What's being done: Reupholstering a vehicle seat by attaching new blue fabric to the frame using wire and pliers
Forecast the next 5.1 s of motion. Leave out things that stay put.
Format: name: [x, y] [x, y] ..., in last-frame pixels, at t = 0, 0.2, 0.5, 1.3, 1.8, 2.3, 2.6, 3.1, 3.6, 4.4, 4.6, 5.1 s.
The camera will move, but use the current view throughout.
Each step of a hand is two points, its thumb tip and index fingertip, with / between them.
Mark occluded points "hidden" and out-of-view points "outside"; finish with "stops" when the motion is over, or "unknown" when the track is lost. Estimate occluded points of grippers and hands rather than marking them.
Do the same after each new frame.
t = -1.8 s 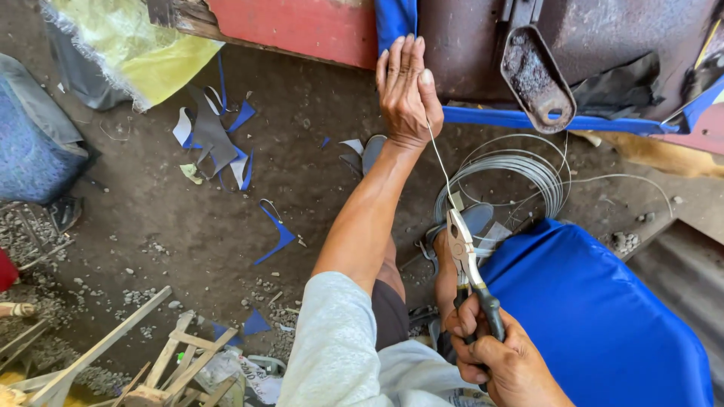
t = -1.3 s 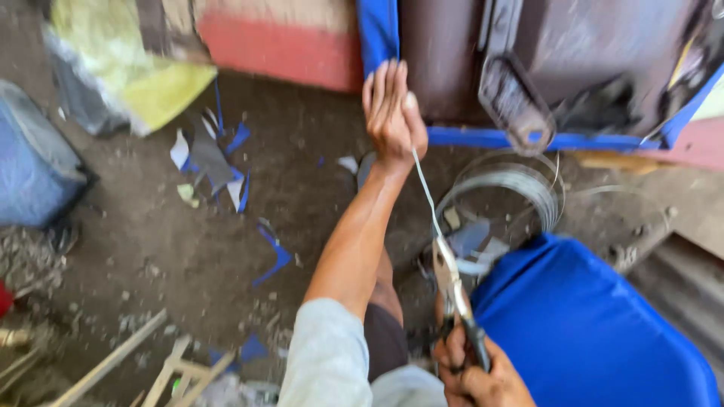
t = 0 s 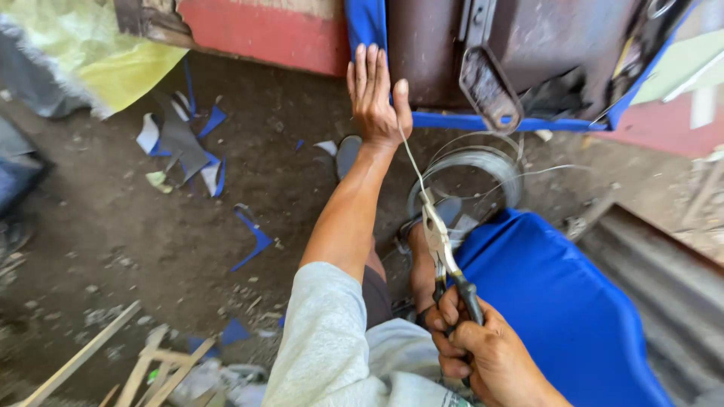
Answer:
black-handled pliers: [445, 258] [472, 241] [551, 199] outside [643, 91] [580, 274] [685, 161] [718, 91] [695, 106] stops
vehicle seat with blue cover: [509, 51] [509, 51] [509, 51] [509, 51] [509, 51] [509, 51] [509, 51] [509, 51] [509, 51] [509, 51] outside outside
thin metal wire strand: [412, 158] [418, 149] [446, 123] outside [393, 5] [393, 5] [393, 5] [393, 5] [393, 5] [393, 5] hidden hidden
left hand: [402, 86]/[383, 54] [403, 78]/[382, 46] [407, 78]/[380, 45] [413, 66]/[390, 29] [402, 78]/[386, 48] [398, 76]/[387, 54] [389, 79]/[369, 64] [370, 69]/[348, 59] [380, 57]/[359, 49] [452, 33]/outside [562, 66]/[586, 31] [613, 96]/[693, 51]
right hand: [452, 348]/[458, 318] [478, 334]/[482, 303] [567, 254]/[580, 258] [416, 33]/[392, 62] [685, 163]/[663, 96] [593, 315]/[579, 288] [671, 198]/[676, 187] [687, 100]/outside [634, 162]/[648, 151] [584, 156]/[588, 148] [571, 156]/[570, 151] [651, 144]/[653, 140]

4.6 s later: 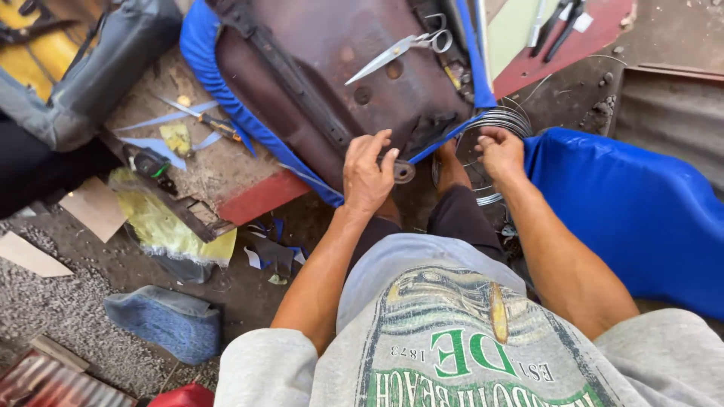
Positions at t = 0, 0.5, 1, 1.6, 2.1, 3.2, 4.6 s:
black-handled pliers: [559, 23] [559, 23] outside [532, 136] [468, 157] [481, 169] [482, 200]
vehicle seat with blue cover: [345, 74] [344, 46] [341, 37] [346, 43] [341, 47] stops
left hand: [394, 150]/[389, 130] [450, 120]/[471, 68] [457, 103]/[484, 46] [459, 91]/[480, 57] [452, 111]/[480, 60] [450, 149]/[483, 86] [464, 136]/[483, 95]
right hand: [480, 137]/[479, 130] [537, 82]/[539, 75] [548, 12]/[578, 2] [529, 166]/[517, 140] [477, 183]/[450, 154] [482, 201]/[484, 185] [484, 225]/[487, 215]

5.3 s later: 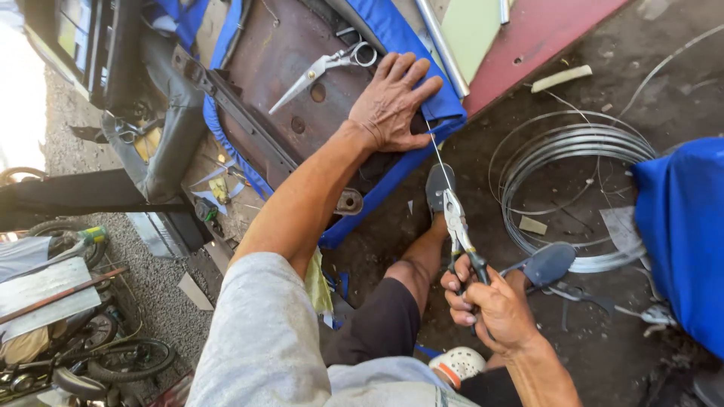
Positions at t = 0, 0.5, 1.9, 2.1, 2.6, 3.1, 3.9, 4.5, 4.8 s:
black-handled pliers: [462, 242] [468, 237] outside outside [472, 80] [479, 76] [462, 76] [474, 65] [487, 107]
thin metal wire strand: [438, 156] [441, 151] hidden hidden [417, 29] [420, 31] [423, 34] [426, 24] [416, 37]
left hand: [430, 138]/[433, 86] [436, 130]/[435, 78] [370, 92]/[389, 39] [405, 79]/[412, 34] [431, 65]/[416, 20] [420, 50]/[425, 56] [426, 52]/[435, 50] [427, 35]/[428, 43] [419, 51]/[427, 49]
right hand: [463, 298]/[464, 276] [468, 292]/[471, 269] outside outside [482, 158]/[460, 130] [530, 109]/[492, 80] [516, 65]/[492, 48] [529, 62]/[505, 34] [545, 140]/[512, 87]

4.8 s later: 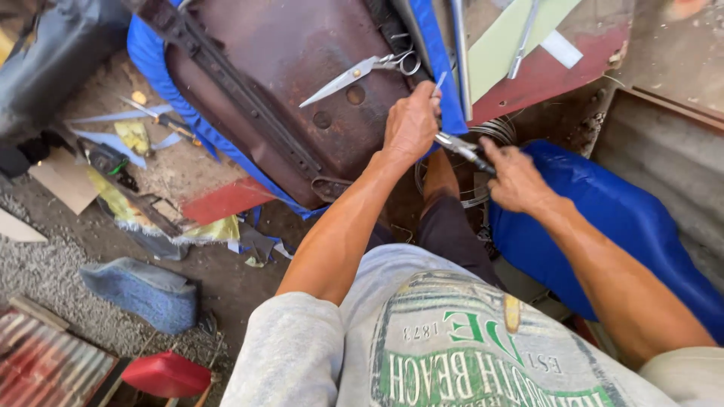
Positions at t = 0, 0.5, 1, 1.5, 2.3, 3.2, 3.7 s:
black-handled pliers: [469, 153] [480, 171] [469, 157] [516, 144] [483, 172] [550, 34] [505, 66]
vehicle seat with blue cover: [300, 79] [300, 79] [305, 71] [308, 82] [309, 84] [291, 49] [288, 61]
silver scissors: [360, 71] [360, 71] [368, 68] [372, 62] [377, 60] [370, 63] [371, 65]
left hand: [439, 98]/[445, 97] [483, 127]/[492, 133] [357, 77]/[365, 70] [360, 82]/[354, 61] stops
right hand: [495, 182]/[485, 136] [495, 197]/[497, 144] [490, 194]/[491, 149] [540, 197]/[528, 142] [501, 180]/[501, 191] [528, 70]/[573, 37] [395, 76]/[380, 42]

